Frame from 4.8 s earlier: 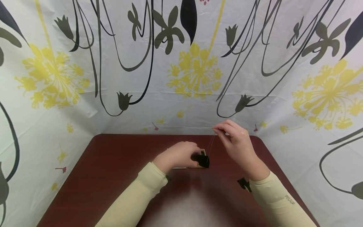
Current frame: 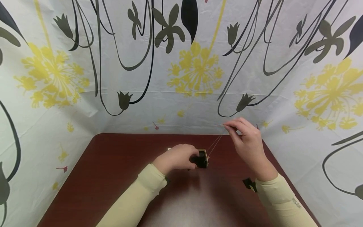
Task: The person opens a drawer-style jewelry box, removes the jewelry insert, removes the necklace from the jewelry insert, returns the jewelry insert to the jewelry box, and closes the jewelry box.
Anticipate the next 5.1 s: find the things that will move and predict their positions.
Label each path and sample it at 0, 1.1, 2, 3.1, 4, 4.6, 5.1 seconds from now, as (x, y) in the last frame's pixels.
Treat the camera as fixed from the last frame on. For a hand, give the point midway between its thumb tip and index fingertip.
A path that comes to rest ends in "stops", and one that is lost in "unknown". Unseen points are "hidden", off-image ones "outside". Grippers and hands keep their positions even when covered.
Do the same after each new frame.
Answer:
thin chain necklace: (216, 142) (218, 141) (218, 140) (220, 140) (220, 140) (228, 141) (236, 143)
right hand: (228, 126) (232, 126) (233, 125) (235, 123) (238, 123) (243, 121) (244, 123)

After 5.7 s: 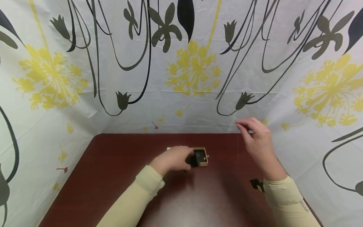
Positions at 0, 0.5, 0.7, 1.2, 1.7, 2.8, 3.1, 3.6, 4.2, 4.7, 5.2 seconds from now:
thin chain necklace: (238, 143) (230, 146) (234, 146) (237, 146) (241, 147) (240, 148) (233, 149) (238, 149) (237, 151) (237, 154) (237, 155)
right hand: (240, 124) (245, 126) (246, 127) (248, 127) (246, 128) (246, 130) (246, 131) (246, 132) (245, 135) (246, 138) (246, 139)

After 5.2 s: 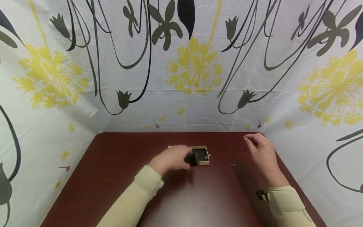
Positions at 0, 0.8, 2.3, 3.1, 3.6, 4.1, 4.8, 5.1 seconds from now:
thin chain necklace: (238, 154) (238, 155) (236, 160) (235, 161) (234, 162) stops
right hand: (248, 138) (248, 141) (245, 146) (243, 148) (242, 149) (242, 151) (241, 153) (241, 154)

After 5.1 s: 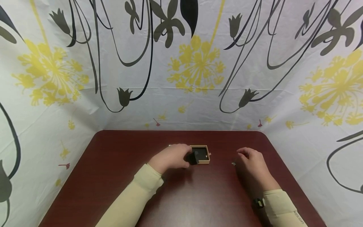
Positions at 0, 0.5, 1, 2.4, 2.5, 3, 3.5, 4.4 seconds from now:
right hand: (242, 153) (241, 154) (241, 156) (239, 159) (239, 159) (239, 160) stops

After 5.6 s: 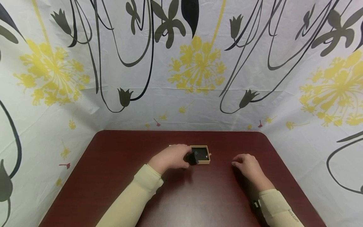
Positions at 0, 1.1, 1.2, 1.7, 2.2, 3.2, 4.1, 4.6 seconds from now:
black jewelry insert: (192, 158) (192, 157) (193, 157) (196, 155) (198, 154) (200, 151) stops
left hand: (193, 160) (193, 159) (194, 159) (198, 157) (199, 155) (201, 151) stops
right hand: (236, 163) (228, 163) stops

